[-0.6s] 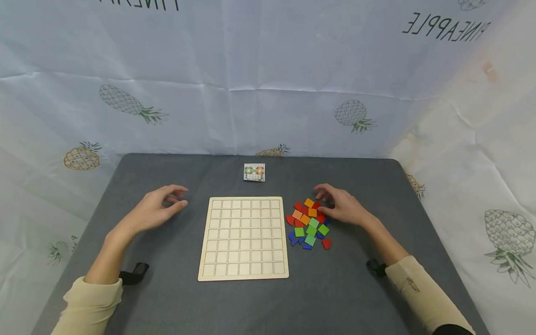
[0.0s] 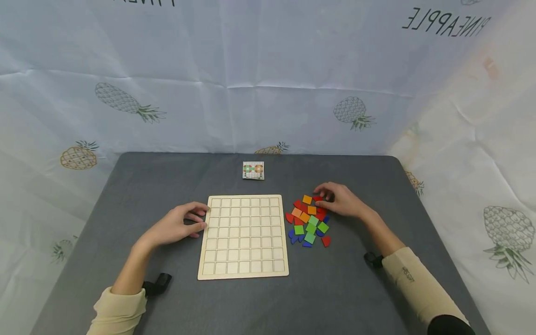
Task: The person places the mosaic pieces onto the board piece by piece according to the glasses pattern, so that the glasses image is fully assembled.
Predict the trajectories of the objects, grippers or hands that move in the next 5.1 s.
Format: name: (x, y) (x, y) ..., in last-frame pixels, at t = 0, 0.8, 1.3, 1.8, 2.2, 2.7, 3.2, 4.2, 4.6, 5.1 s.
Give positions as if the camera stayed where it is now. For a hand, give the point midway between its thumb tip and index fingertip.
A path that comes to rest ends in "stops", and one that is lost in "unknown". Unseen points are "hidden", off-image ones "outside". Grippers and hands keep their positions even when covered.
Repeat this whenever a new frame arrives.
red quarter-circle tile: (317, 199) (316, 196) (300, 194) (281, 205) (276, 209) stops
right hand: (317, 201) (316, 201) (299, 199) (279, 210) (273, 214) (274, 213) (289, 212) (294, 213) (294, 213) (288, 211)

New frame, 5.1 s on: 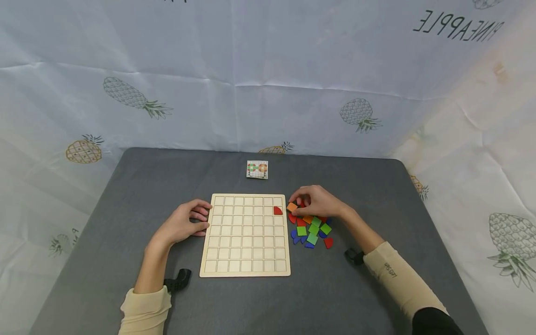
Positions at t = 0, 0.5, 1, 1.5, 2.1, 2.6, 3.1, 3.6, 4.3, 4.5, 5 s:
light orange square tile: (291, 207) (276, 208) (269, 209) stops
red quarter-circle tile: (301, 204) (301, 204) (301, 204) (301, 204) (301, 204) (301, 204) (302, 201) (301, 200) (301, 199) (300, 199) (288, 198)
right hand: (292, 211) (275, 211) (267, 212) (269, 213) (286, 205) (302, 202) (301, 205) (300, 204) (301, 202) (301, 202) (288, 202)

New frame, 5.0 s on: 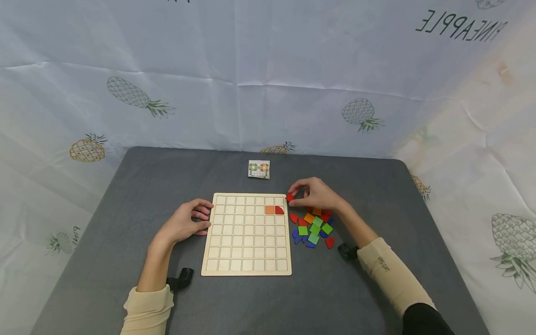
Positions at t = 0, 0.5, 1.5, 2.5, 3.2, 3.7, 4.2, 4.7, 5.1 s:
red quarter-circle tile: (290, 197) (273, 201) (258, 209) stops
right hand: (289, 201) (272, 204) (259, 208) (263, 210) (286, 207) (309, 209) (317, 212) stops

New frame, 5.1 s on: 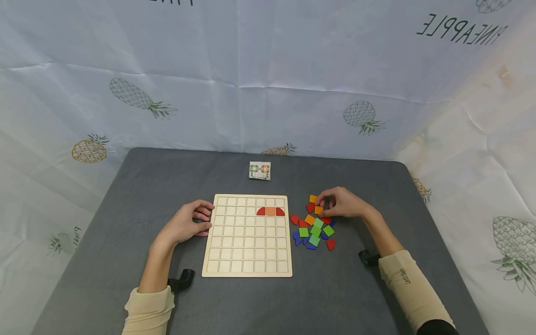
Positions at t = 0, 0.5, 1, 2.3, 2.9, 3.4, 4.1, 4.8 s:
orange square tile: (319, 209) (312, 208) (286, 213) (261, 221) stops
right hand: (319, 213) (312, 212) (285, 217) (259, 225) (280, 216) (303, 209) stops

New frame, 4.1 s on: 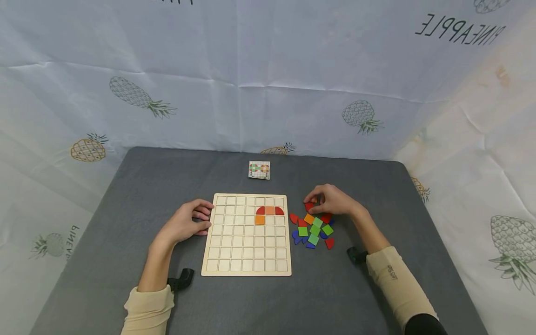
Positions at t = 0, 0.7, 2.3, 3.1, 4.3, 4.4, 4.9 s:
red quarter-circle tile: (309, 206) (307, 204) (261, 229) stops
right hand: (308, 210) (305, 209) (260, 234) (260, 235) (259, 235) (260, 235) (270, 228)

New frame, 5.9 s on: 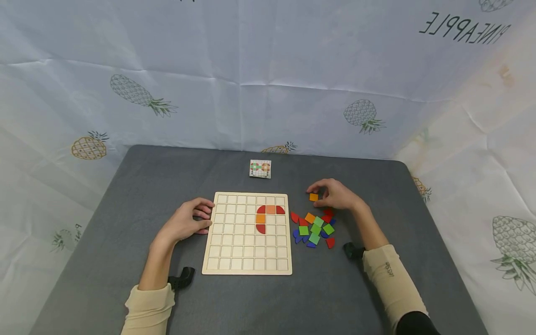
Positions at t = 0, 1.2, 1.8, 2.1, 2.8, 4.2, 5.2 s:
orange square tile: (314, 197) (304, 199) (279, 220) (274, 226) stops
right hand: (311, 200) (304, 204) (277, 224) (271, 231) (270, 232) (331, 213) (328, 212)

